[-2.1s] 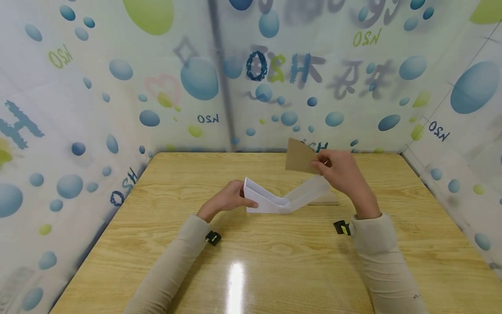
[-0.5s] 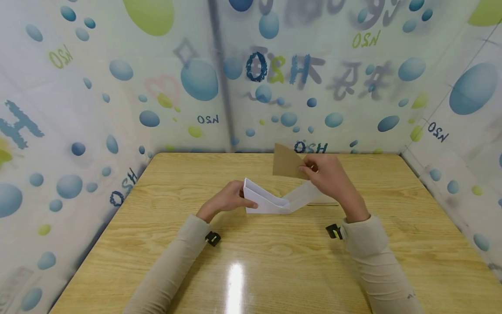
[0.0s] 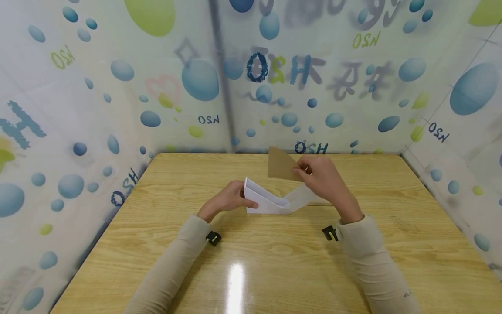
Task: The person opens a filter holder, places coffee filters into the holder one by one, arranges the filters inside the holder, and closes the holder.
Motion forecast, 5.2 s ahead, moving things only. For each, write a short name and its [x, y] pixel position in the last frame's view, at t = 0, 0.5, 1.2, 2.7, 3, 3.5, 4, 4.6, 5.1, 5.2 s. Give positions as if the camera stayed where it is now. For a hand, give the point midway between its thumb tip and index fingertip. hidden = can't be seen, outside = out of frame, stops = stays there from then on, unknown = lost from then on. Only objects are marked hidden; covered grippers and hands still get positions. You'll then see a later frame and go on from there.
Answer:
brown paper coffee filter: [282, 165] [277, 168] [268, 175] [260, 184] [260, 184] [260, 185] stops
right hand: [289, 172] [283, 176] [275, 181] [269, 189] stops

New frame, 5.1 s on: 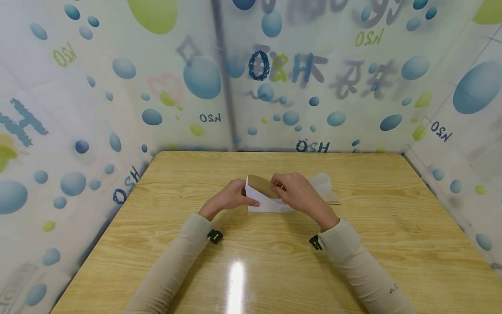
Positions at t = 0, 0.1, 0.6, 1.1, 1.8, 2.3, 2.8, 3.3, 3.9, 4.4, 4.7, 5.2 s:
right hand: [267, 190] [267, 190] [267, 192] [267, 193] [266, 195] [266, 197] [266, 199] stops

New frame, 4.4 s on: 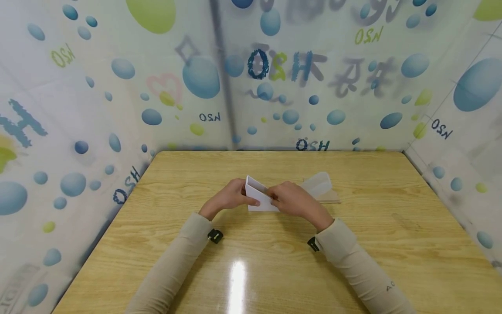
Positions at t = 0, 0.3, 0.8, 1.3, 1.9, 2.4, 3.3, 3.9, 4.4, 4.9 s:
right hand: [264, 201] [264, 201] [264, 201] [266, 196] [273, 187] [285, 176] [308, 163] [315, 160] [319, 160] [322, 170]

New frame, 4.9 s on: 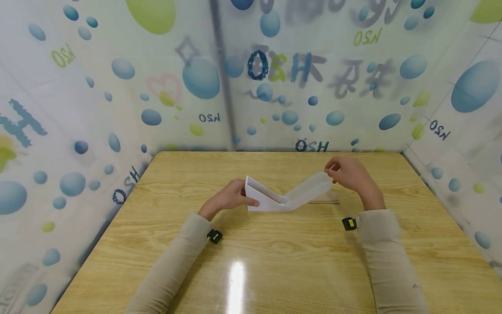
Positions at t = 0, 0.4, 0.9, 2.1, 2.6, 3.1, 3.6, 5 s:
right hand: [321, 171] [323, 181] [321, 187] stops

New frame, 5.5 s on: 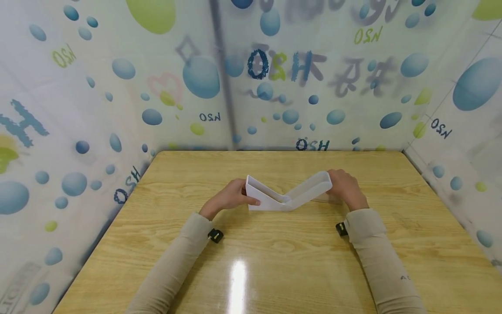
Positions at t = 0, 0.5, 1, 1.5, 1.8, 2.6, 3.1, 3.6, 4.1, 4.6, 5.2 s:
brown paper coffee filter: hidden [324, 194] [324, 187] [323, 182] [322, 178] [323, 172] [324, 169] [325, 166] [326, 164] stops
right hand: [320, 187] [320, 183] [321, 180] [322, 176] [323, 174] [324, 167] [326, 166] [327, 163] [329, 160] stops

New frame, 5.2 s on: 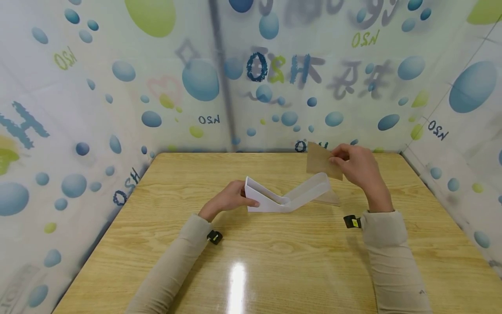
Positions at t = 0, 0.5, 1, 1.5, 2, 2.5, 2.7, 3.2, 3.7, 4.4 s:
brown paper coffee filter: [323, 161] [321, 161] [319, 161] [318, 160] [318, 157] [317, 157] [315, 157] [312, 158] [310, 160] [308, 161]
right hand: [326, 158] [324, 158] [322, 158] [322, 157] [324, 155] [321, 155] [320, 155] [316, 156] [313, 158] [311, 159]

